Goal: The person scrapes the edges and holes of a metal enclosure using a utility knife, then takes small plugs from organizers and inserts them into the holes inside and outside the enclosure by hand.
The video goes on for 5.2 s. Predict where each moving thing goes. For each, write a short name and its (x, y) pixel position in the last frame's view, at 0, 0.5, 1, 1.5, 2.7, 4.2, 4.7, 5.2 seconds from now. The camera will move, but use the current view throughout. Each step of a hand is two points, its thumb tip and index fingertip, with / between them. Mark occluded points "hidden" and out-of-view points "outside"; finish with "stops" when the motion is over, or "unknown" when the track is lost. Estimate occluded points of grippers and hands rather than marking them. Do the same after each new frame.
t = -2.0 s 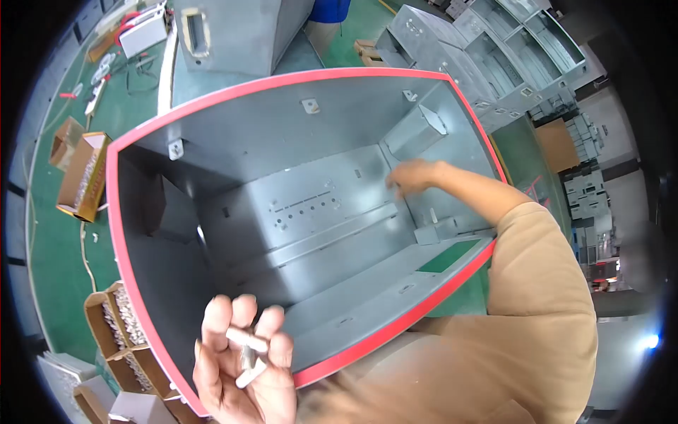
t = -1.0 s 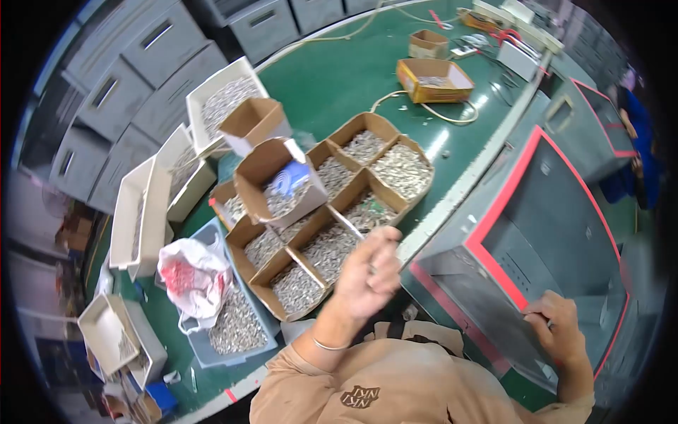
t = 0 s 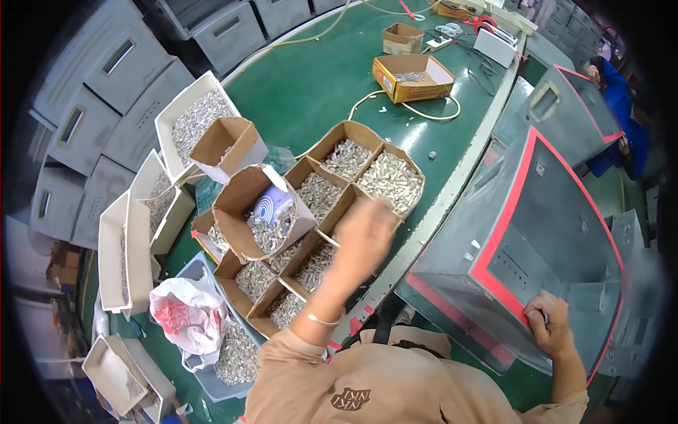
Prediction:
handful of small white plugs: hidden hidden hidden hidden (475, 370) (485, 381) (484, 382) (480, 384)
left hand: (384, 216)/(386, 204) (364, 146)/(363, 140) (356, 162)/(346, 157) (336, 123)/(331, 125) (486, 349)/(490, 358) (494, 375)/(495, 377) (498, 375)/(497, 377) (492, 380)/(490, 380)
right hand: (530, 311)/(530, 314) (528, 314)/(529, 312) (529, 315)/(528, 311) (523, 313)/(525, 312) (495, 379)/(497, 368) (575, 385)/(568, 388) (526, 378)/(521, 380) (489, 388)/(485, 387)

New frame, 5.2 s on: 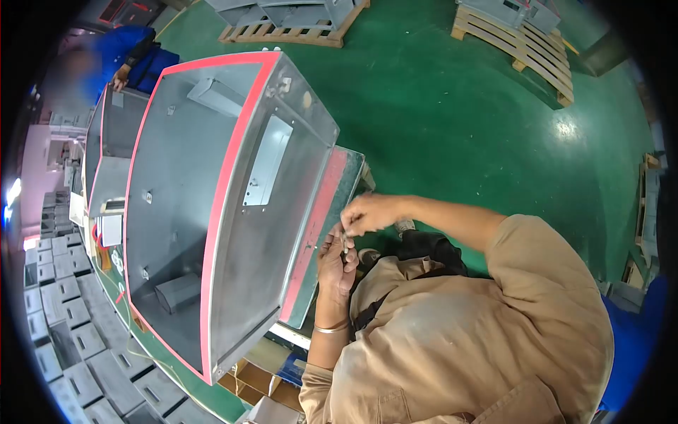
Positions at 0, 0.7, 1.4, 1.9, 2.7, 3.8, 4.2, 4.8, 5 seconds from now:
handful of small white plugs: (345, 248) (339, 272) (345, 268) (349, 255) (306, 332) (318, 348) (318, 349) (314, 354) (312, 357)
left hand: (337, 232)/(343, 226) (327, 255)/(332, 250) (333, 253)/(339, 249) (341, 246)/(344, 236) (294, 337)/(294, 326) (309, 349)/(309, 344) (309, 350)/(308, 345) (305, 356)/(304, 350) (303, 360)/(302, 353)
right hand: (348, 231)/(352, 230) (340, 138)/(342, 140) (334, 136)/(334, 142) (335, 134)/(335, 142) (307, 332)/(302, 328) (281, 309)/(280, 307) (277, 310)/(276, 309) (277, 314)/(278, 317) (276, 310)/(276, 315)

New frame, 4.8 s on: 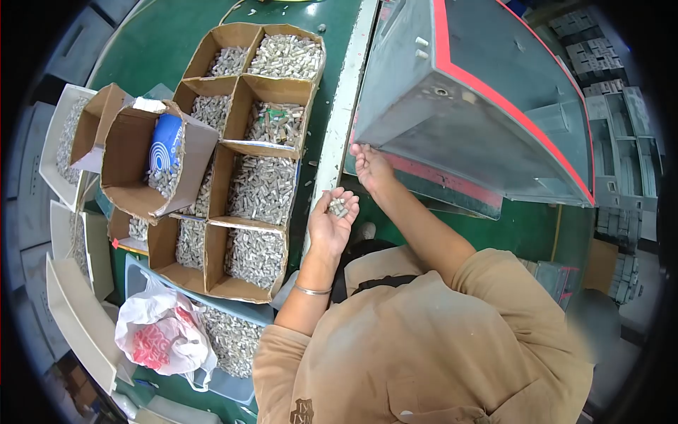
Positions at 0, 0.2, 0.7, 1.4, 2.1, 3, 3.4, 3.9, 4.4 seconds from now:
handful of small white plugs: (338, 208) (335, 206) (350, 204) hidden hidden (361, 215) (353, 211) (347, 191) (334, 186)
small white tapered plug: hidden hidden hidden (410, 209) (438, 96) (440, 96) (444, 94) hidden hidden
left hand: (326, 193)/(340, 192) (320, 193)/(337, 190) (340, 183)/(355, 181) (405, 197)/(402, 211) unknown
right hand: (365, 144)/(359, 144) (369, 142)/(361, 143) (365, 183)/(355, 181) (418, 207)/(413, 195) (437, 106)/(443, 124) (443, 99)/(428, 105) (453, 100)/(428, 102) (445, 98)/(438, 91) (570, 178)/(560, 171)

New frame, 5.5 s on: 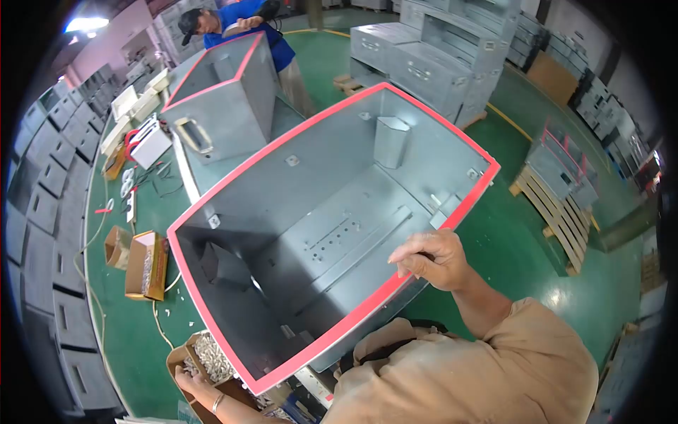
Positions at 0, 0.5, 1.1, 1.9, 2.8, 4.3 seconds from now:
left hand: (175, 367)/(180, 363) (184, 366)/(182, 358) (177, 373)/(179, 371) outside outside (205, 349)/(212, 335)
right hand: (404, 261)/(394, 260) (423, 248)/(418, 253) (429, 255)/(424, 261) (410, 253)/(416, 260) (278, 288)/(293, 286) (304, 246)/(304, 247)

